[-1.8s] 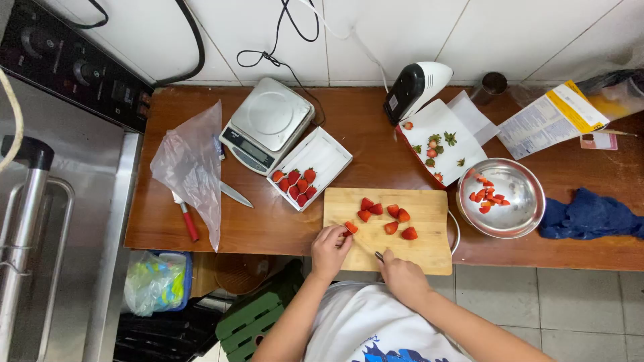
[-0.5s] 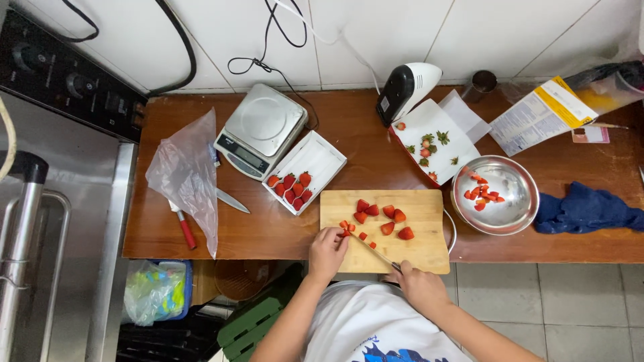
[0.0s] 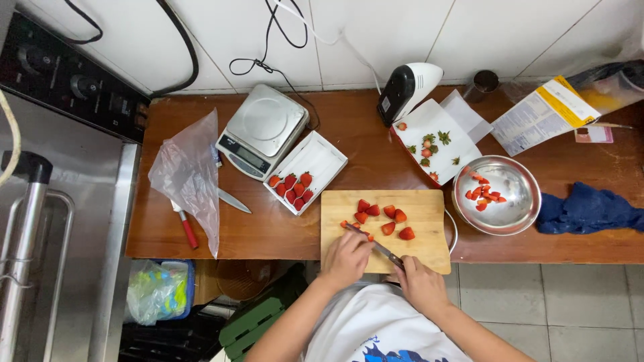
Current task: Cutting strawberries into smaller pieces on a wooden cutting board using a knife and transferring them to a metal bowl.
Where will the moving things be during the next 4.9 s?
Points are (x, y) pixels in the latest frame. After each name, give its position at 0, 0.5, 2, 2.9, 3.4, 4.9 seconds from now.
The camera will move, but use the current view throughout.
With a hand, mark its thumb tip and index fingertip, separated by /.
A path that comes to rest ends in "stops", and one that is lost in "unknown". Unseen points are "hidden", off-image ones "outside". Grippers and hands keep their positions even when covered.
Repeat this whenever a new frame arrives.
kitchen knife with black handle: (378, 247) (373, 263) (384, 245) (374, 251) (362, 241) (367, 239)
hulled strawberry: (361, 217) (363, 216) (350, 228) stops
left hand: (368, 251)/(374, 244) (367, 223)/(364, 213) (371, 237)/(363, 209) (347, 236)/(345, 229) (347, 235)/(345, 229) (353, 236)/(348, 227)
right hand: (398, 269)/(406, 262) (390, 277)/(396, 271) (399, 265)/(409, 265) (389, 268)/(400, 267) (376, 256)/(389, 257) (380, 264)/(391, 263)

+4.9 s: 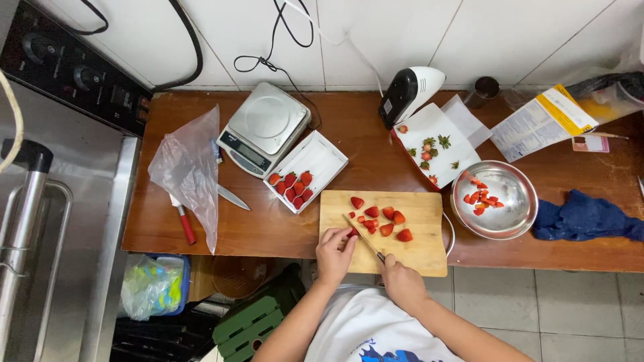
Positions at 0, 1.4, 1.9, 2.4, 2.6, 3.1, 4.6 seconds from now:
kitchen knife with black handle: (368, 242) (370, 251) (398, 260) (368, 248) (368, 248) (370, 244) (365, 244)
left hand: (355, 238)/(351, 230) (358, 243)/(363, 235) (353, 239)/(349, 231) (352, 243)/(343, 238) (350, 244)/(341, 241) (354, 238)/(347, 228) (351, 238)/(347, 231)
right hand: (381, 267)/(392, 267) (383, 267)/(395, 269) (415, 286)/(425, 288) (384, 269)/(396, 270) (384, 269)/(394, 268) (384, 268)/(393, 266) (379, 265)/(390, 265)

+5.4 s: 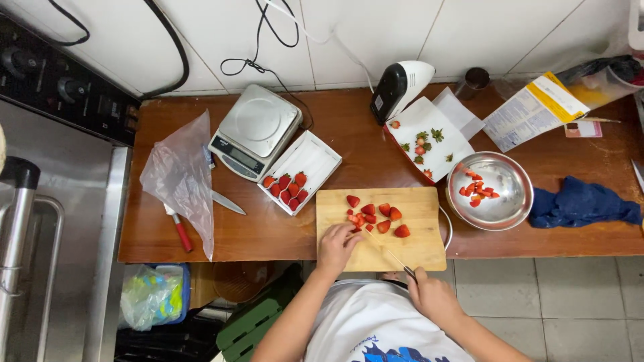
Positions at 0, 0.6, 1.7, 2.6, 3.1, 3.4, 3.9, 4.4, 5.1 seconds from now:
kitchen knife with black handle: (392, 258) (373, 255) (367, 248) (385, 252) (367, 247) (368, 244) (365, 249) (355, 238) (386, 253)
hulled strawberry: (352, 201) (341, 194) (342, 229) (338, 228) (341, 228) (340, 227) (341, 226) (342, 226) (337, 225)
left hand: (360, 238)/(354, 228) (343, 199)/(342, 189) (341, 238)/(338, 232) (342, 235)/(340, 226) (345, 234)/(339, 225) (344, 234)/(339, 226) (341, 234)/(338, 228) (342, 233)/(339, 227) (344, 229)/(341, 222)
right hand: (410, 279)/(421, 280) (390, 274)/(400, 273) (381, 267)/(393, 267) (399, 272)/(411, 273) (381, 264)/(393, 265) (380, 262)/(392, 262) (377, 268)/(390, 271) (366, 254)/(379, 258) (407, 276)/(419, 279)

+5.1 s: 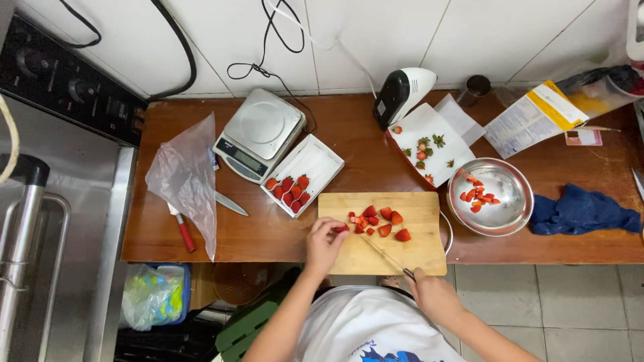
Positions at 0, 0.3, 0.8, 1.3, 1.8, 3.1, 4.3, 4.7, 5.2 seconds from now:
kitchen knife with black handle: (388, 257) (377, 253) (369, 249) (368, 246) (366, 252) (372, 254) (388, 262) (378, 250) (371, 251)
hulled strawberry: (369, 211) (369, 211) (369, 211) (369, 211) (369, 211) (369, 211) (368, 204) (338, 211) (347, 232)
left hand: (347, 233)/(344, 226) (342, 238)/(341, 232) (346, 239)/(341, 233) (347, 239)/(341, 231) (342, 240)/(340, 232) (344, 236)/(339, 231) (368, 210)/(363, 196) (342, 219)/(341, 207) (349, 239)/(346, 235)
right hand: (410, 280)/(421, 283) (391, 275)/(403, 277) (384, 278)/(395, 272) (383, 272)/(394, 273) (381, 274)/(392, 273) (384, 273)/(396, 271) (410, 285)/(418, 281) (393, 270)/(403, 271) (386, 270)/(396, 269)

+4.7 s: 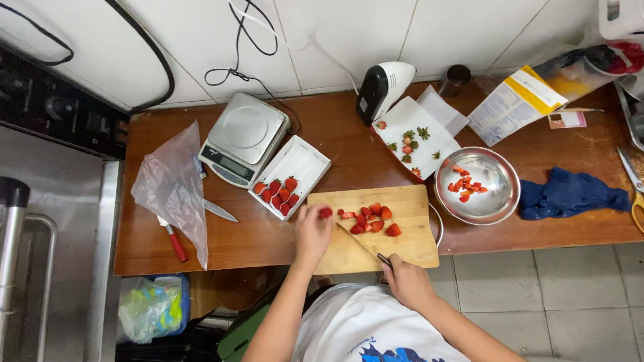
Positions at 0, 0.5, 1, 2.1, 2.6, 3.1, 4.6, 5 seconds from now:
kitchen knife with black handle: (368, 248) (362, 250) (358, 247) (368, 247) (359, 249) (363, 253) (382, 252) (360, 247)
hulled strawberry: (325, 212) (335, 232) stops
left hand: (330, 220)/(328, 208) (338, 239)/(335, 235) (336, 240)/(333, 234) (342, 241)/(335, 232) (337, 241)/(333, 236) (339, 241)/(334, 236) (347, 238)/(340, 231) (337, 243)/(333, 237)
right hand: (384, 267)/(395, 267) (378, 267)/(388, 266) (370, 263)/(382, 263) (383, 267)/(395, 270) (372, 265)/(385, 265) (377, 269)/(391, 271) (399, 273)/(412, 276) (375, 263)/(389, 266)

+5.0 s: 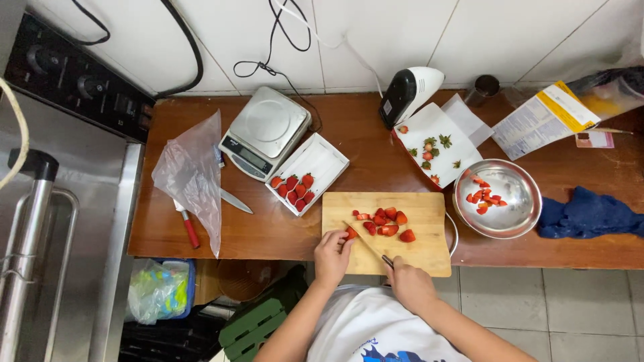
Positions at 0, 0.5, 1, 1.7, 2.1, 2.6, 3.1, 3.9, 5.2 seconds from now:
kitchen knife with black handle: (372, 248) (370, 244) (376, 255) (368, 246) (393, 256) (392, 255) (382, 259) (371, 250) (385, 263)
hulled strawberry: (350, 233) (352, 232) (353, 231) (354, 231) (367, 227) hidden hidden hidden hidden
hulled strawberry: (390, 213) (390, 213) (390, 213) (390, 213) (390, 213) (390, 213) (392, 211) (348, 231) (345, 232)
left hand: (350, 242)/(347, 236) (353, 241)/(348, 235) (351, 241)/(349, 236) (352, 240)/(348, 234) (362, 235)/(359, 226) (377, 237)/(384, 235) (386, 213)/(400, 205) (350, 239)/(345, 232) (349, 236)/(350, 229)
right hand: (386, 267)/(400, 271) (384, 266)/(396, 267) (392, 274)/(405, 276) (384, 263)/(396, 266) (407, 276)/(420, 280) (408, 275)/(419, 275) (399, 276)/(411, 277) (383, 269)/(395, 273) (404, 282)/(419, 288)

